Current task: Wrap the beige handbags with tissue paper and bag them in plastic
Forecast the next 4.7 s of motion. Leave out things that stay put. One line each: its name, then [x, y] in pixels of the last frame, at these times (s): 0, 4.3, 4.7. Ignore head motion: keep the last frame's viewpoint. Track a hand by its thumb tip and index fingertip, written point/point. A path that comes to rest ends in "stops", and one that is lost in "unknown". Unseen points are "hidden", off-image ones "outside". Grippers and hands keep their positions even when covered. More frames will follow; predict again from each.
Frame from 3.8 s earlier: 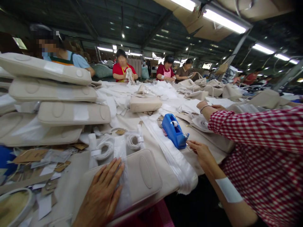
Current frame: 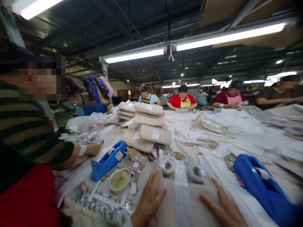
beige handbag with wrapped handles: [182, 202] hidden [200, 201]
white tissue paper strip: hidden [199, 126] [262, 184]
right hand: [205, 193]/[214, 179] [198, 128]/[200, 125] [260, 187]/[250, 178]

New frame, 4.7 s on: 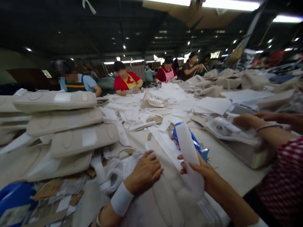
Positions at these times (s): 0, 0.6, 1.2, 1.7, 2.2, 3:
beige handbag with wrapped handles: [149, 205] [154, 198] [128, 167] [126, 174] [123, 176] [127, 167]
white tissue paper strip: [189, 158] [183, 186] hidden hidden hidden hidden
left hand: [163, 170]/[158, 175] [162, 165]/[160, 173] [156, 164]/[159, 170] [155, 167]/[157, 173] [156, 168]/[157, 174] [158, 166]/[158, 174]
right hand: [188, 163]/[182, 154] [180, 176]/[174, 167] [162, 182]/[154, 168] unknown

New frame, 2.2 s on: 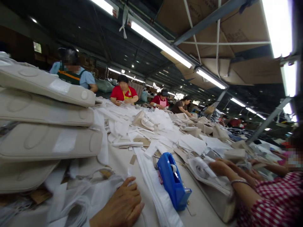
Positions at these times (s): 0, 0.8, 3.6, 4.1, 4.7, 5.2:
beige handbag with wrapped handles: [90, 209] [101, 195] hidden hidden outside outside

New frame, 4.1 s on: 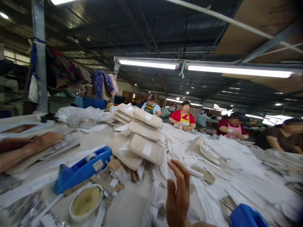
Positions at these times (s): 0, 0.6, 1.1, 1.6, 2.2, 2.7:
right hand: [172, 181]/[169, 166] [153, 184]/[147, 184] [138, 218]/[132, 217] [136, 212]/[132, 216] [131, 221]/outside [129, 219]/outside

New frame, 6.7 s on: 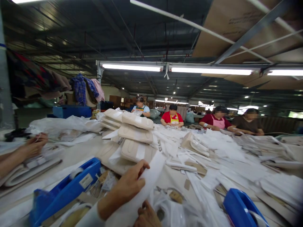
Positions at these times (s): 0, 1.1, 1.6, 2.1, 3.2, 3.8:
beige handbag with wrapped handles: [166, 218] outside outside outside outside outside
white tissue paper strip: [144, 186] outside outside outside outside outside
left hand: [140, 183]/[148, 171] outside/[116, 226] outside/[131, 223] outside/[146, 219] outside outside
right hand: outside [131, 226]/outside [134, 224]/outside [135, 224]/outside outside outside

